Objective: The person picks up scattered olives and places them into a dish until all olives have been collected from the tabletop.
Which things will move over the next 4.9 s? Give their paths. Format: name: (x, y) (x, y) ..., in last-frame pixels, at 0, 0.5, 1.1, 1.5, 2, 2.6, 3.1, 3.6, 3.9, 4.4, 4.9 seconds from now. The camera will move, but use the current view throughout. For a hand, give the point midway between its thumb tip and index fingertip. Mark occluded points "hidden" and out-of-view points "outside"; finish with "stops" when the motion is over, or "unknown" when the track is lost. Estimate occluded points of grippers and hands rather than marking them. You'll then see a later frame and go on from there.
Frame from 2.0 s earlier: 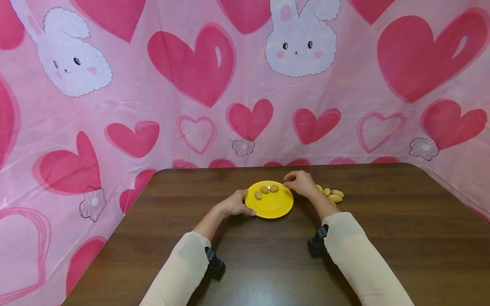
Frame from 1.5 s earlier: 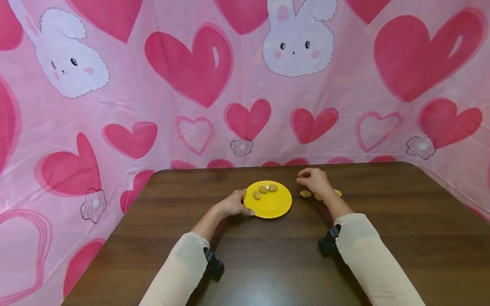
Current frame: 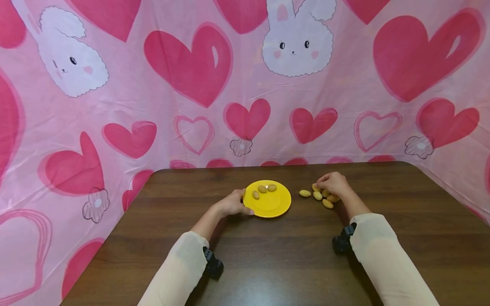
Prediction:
yellow-green olive: (315, 187) (315, 187) (314, 187) (315, 186) (314, 186) (311, 183) (304, 182) (295, 184) (289, 186) (281, 187) (271, 190)
right hand: (319, 186) (317, 188) (317, 188) (317, 188) (316, 186) (313, 183) (306, 182) (296, 184) (291, 186) (281, 188) (271, 191)

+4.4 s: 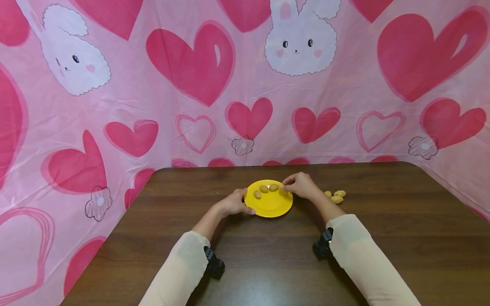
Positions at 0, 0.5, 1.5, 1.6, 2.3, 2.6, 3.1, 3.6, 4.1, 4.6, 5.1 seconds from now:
yellow-green olive: (283, 187) (273, 189) (264, 194) stops
right hand: (283, 188) (273, 191) (263, 194) (263, 194) (264, 192) (267, 190) (275, 184) (291, 181) (307, 180) (325, 183) (340, 185)

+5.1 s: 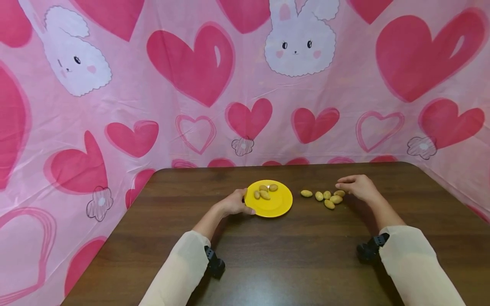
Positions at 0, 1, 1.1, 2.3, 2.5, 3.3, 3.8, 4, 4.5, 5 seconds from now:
yellow-green olive: (339, 193) (338, 193) (338, 193) (335, 186) (332, 185) (314, 181) (301, 179) (295, 179) (283, 182) (274, 188)
right hand: (339, 185) (342, 194) (342, 195) (340, 186) (337, 185) (318, 181) (305, 178) (298, 179) (285, 183) (277, 189)

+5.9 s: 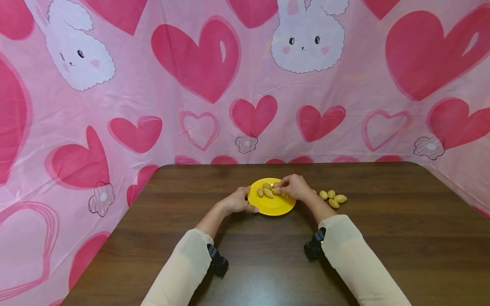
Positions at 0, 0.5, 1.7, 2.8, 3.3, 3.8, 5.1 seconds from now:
right hand: (278, 191) (278, 192) (280, 188) (296, 186) (309, 184) (320, 186) (344, 195)

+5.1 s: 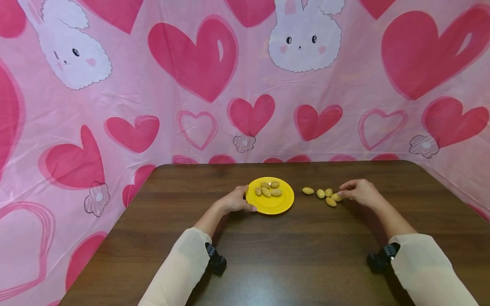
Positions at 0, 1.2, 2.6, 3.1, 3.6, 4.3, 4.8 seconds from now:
large yellow-green olive: (337, 197) (336, 197) (332, 191) (323, 190) (312, 191) (290, 192) (275, 194)
right hand: (341, 193) (340, 199) (336, 192) (326, 191) (316, 191) (292, 193) (277, 193)

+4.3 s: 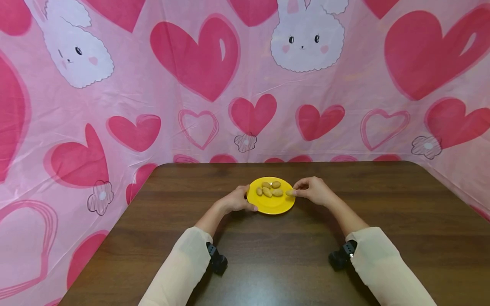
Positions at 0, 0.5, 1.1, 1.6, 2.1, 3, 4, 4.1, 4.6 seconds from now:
large yellow-green olive: (291, 192) (276, 193) (267, 196) stops
right hand: (294, 193) (278, 193) (269, 197) (267, 196) (265, 197) (266, 198) (273, 190) (275, 189) (288, 185)

